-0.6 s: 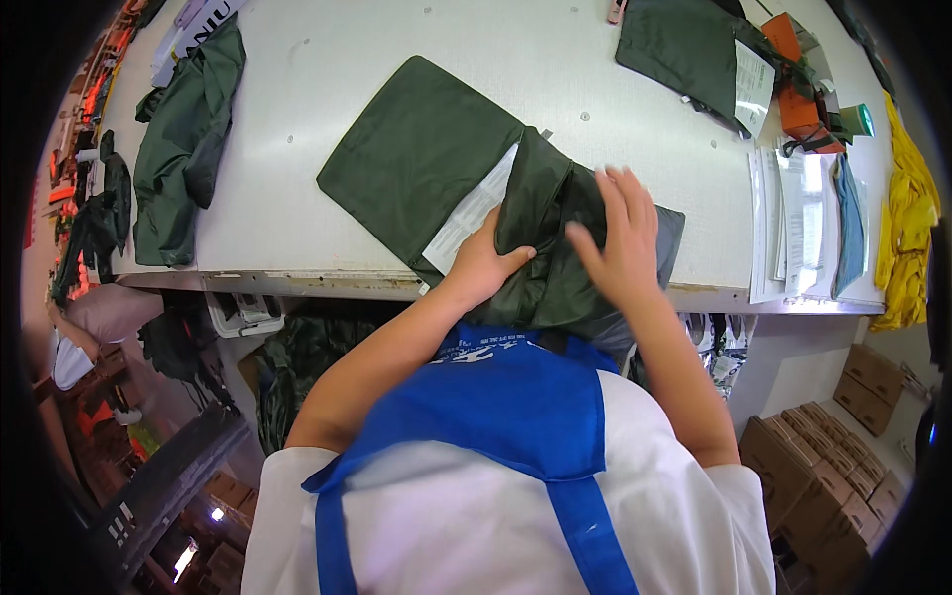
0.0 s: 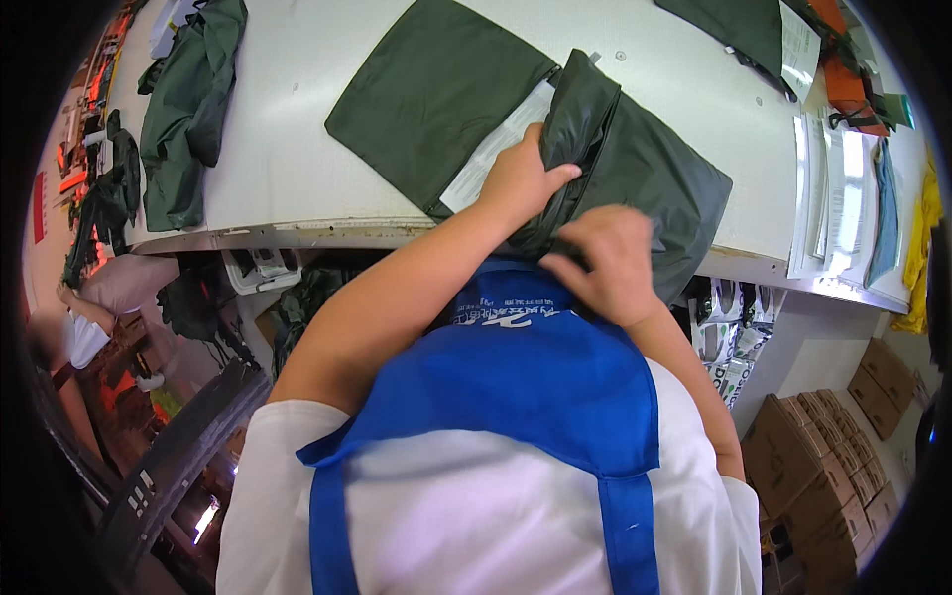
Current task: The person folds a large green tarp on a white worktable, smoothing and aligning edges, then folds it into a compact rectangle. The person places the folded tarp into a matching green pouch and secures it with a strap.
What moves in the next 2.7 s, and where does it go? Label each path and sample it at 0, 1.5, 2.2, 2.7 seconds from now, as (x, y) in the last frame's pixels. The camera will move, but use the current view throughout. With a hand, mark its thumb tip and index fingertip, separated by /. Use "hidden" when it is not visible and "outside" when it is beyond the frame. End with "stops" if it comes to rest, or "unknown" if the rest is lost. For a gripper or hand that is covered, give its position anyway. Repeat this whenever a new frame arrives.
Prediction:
filled green zippered pouch: (625, 178) (595, 179) (610, 181) (772, 376)
left hand: (575, 174)/(544, 136) (514, 245)/(503, 237) (577, 161)/(562, 97) (731, 430)/(773, 367)
right hand: (552, 268)/(564, 230) (611, 78)/(630, 68) (615, 160)/(653, 123) (758, 374)/(782, 358)

